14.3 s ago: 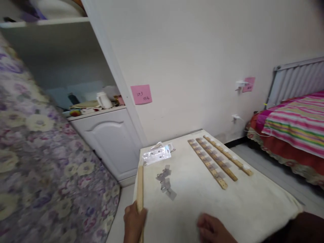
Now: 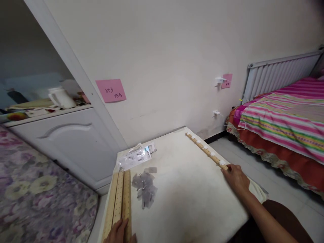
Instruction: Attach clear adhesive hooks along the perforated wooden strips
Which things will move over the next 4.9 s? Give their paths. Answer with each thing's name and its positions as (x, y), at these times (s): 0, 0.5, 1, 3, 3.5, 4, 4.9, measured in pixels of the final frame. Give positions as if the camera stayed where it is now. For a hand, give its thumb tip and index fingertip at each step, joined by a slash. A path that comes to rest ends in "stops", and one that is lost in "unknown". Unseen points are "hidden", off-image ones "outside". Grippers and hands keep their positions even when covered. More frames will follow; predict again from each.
perforated wooden strip: (207, 151) (204, 150) (199, 156) hidden hidden (137, 227) (122, 228)
bunch of white adhesive hooks: (208, 151) (205, 149) (200, 153) (167, 200) (167, 206) (166, 208) (166, 208)
right hand: (224, 168)/(227, 168) (219, 168)/(221, 167) (208, 174)/(211, 173) unknown

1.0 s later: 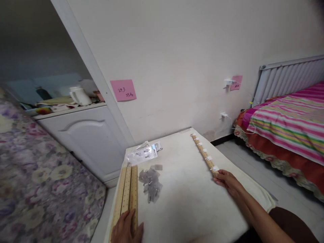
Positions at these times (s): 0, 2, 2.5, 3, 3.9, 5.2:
perforated wooden strip: (205, 156) hidden hidden (144, 217) (129, 216) (127, 210)
bunch of white adhesive hooks: (206, 153) (171, 196) (172, 202) (170, 203) (170, 203) (166, 201)
left hand: (138, 224)/(133, 211) (173, 196)/(169, 186) (166, 202)/(167, 193) (154, 227)/(138, 214) (133, 231)/(127, 216) outside/(168, 230)

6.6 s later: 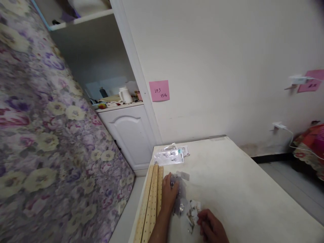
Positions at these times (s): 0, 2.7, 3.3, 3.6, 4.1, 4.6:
bunch of clear adhesive hooks: (178, 192) (178, 200) stops
bunch of white adhesive hooks: (193, 213) (196, 240) stops
right hand: (199, 221)/(199, 219) outside (206, 205)/(194, 237) (208, 201)/(197, 236) (213, 203)/(204, 236) (215, 204)/(205, 236)

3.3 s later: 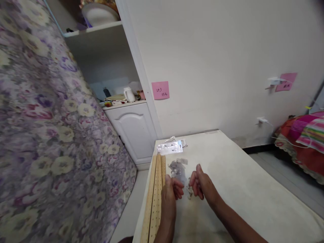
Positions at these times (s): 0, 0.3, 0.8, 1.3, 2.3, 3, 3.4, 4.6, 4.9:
perforated wooden strip: (158, 192) (158, 192) (158, 192) (158, 192) (160, 190) (174, 189) (201, 182) (233, 217) (234, 216)
left hand: (166, 178)/(183, 188) (162, 176)/(180, 187) (160, 179)/(178, 189) (162, 179)/(179, 190) (165, 204)/(158, 196) (178, 209)/(171, 199) (220, 238)/(208, 212) (183, 219)/(178, 205) (182, 218)/(177, 205)
right hand: (199, 166)/(191, 186) (200, 163)/(193, 185) (204, 164)/(198, 185) (205, 165)/(199, 186) (198, 187)/(195, 208) (186, 205)/(185, 193) (208, 201)/(204, 188) (244, 223)/(228, 212) (243, 223)/(228, 211)

